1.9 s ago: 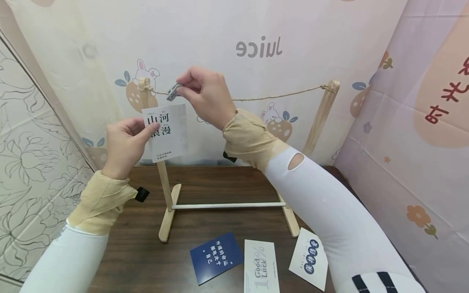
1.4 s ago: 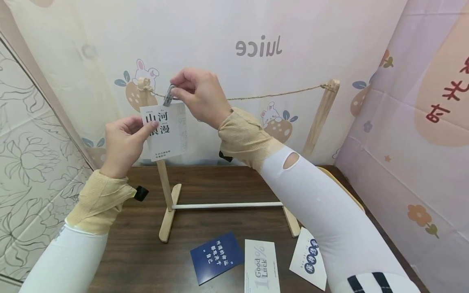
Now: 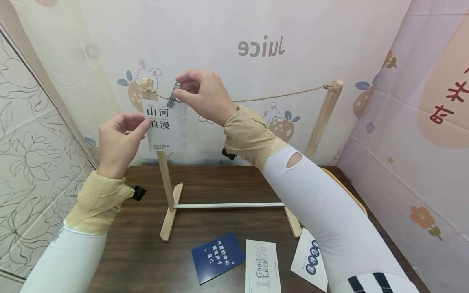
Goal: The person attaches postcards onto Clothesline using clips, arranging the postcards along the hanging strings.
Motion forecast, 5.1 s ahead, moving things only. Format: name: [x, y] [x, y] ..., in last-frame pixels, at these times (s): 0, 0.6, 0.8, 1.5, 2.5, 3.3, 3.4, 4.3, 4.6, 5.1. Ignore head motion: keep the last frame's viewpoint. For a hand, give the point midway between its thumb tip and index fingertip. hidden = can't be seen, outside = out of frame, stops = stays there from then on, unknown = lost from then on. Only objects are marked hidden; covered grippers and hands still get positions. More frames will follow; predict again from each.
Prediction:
left hand: [154, 119] [154, 121] [156, 122] [170, 133] [187, 150] [194, 158] [194, 159] [198, 170] [200, 173] [203, 179]
right hand: [181, 87] [189, 90] [193, 91] [214, 99] [236, 121] [251, 136] [252, 138] [261, 153] [263, 158] [268, 165]

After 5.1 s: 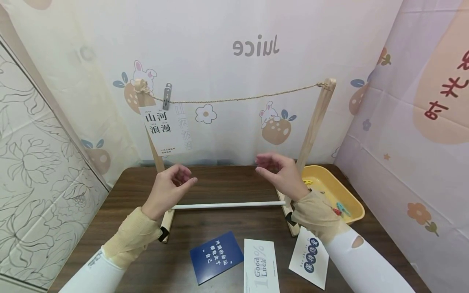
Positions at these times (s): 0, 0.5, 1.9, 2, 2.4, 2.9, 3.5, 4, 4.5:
left hand: [199, 179] [204, 185] [218, 206] [219, 207] [223, 212] [228, 219] [230, 232] [232, 239] [233, 248]
right hand: [264, 164] [266, 171] [273, 188] [274, 189] [277, 192] [283, 195] [291, 197] [298, 199] [305, 199]

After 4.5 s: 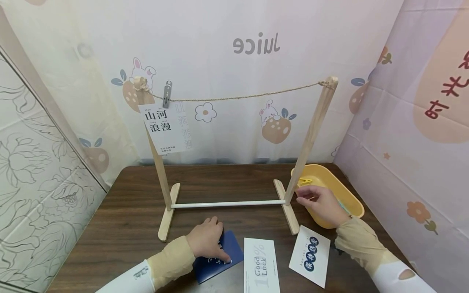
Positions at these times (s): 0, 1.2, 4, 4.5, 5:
navy blue postcard: [218, 258] [216, 252] [210, 243] [209, 241] [211, 229]
gray clothespin: [319, 193] [319, 193] hidden [317, 182] [316, 179]
left hand: [233, 247] [230, 245] [226, 237] [226, 234] [225, 223]
right hand: [305, 198] [321, 181] unknown

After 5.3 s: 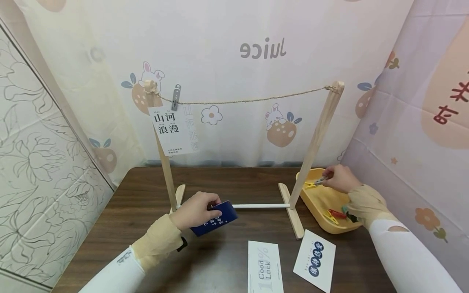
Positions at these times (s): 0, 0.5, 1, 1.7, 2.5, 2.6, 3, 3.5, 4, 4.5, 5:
navy blue postcard: [214, 220] [214, 212] [214, 203] [214, 191] [214, 184] [214, 182] [213, 179] [214, 173] [215, 166] [216, 158] [215, 149]
gray clothespin: [321, 181] [323, 177] [320, 177] [317, 175] [313, 174] [313, 173] [308, 172] [298, 166] [290, 162] [281, 155] [271, 145]
left hand: [226, 214] [225, 205] [223, 198] [219, 184] [218, 180] [217, 179] [218, 175] [219, 168] [219, 159] [219, 151] [218, 142]
right hand: [331, 182] [332, 177] [329, 178] [327, 176] [323, 173] [322, 172] [317, 170] [308, 166] [300, 162] [291, 154] [281, 144]

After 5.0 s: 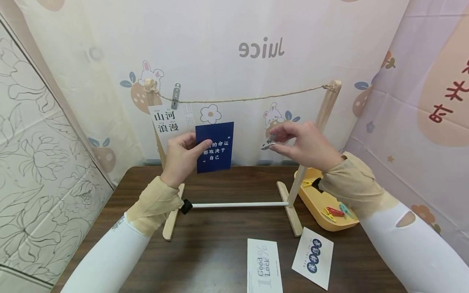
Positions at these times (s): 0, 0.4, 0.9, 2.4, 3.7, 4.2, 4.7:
navy blue postcard: [215, 147] [216, 141] [216, 135] [214, 132] [211, 134] [212, 134] [217, 133]
gray clothespin: [269, 143] [262, 136] [254, 126] [225, 94] [216, 102] stops
left hand: [217, 141] [218, 134] [218, 128] [216, 123] [213, 124] [214, 130] [213, 142]
right hand: [279, 142] [273, 135] [265, 125] [235, 89] [223, 92] [224, 91] [228, 92]

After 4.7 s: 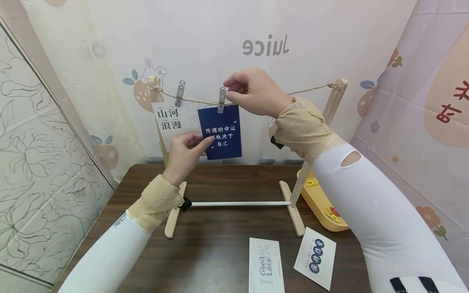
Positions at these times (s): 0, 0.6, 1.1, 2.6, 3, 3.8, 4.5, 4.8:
left hand: [217, 140] [214, 144] [213, 150] [218, 164] [220, 171] [224, 181] [228, 189] [230, 193]
right hand: [233, 90] [247, 84] [263, 90] [279, 129] [281, 140] [281, 160] [284, 174] [284, 178]

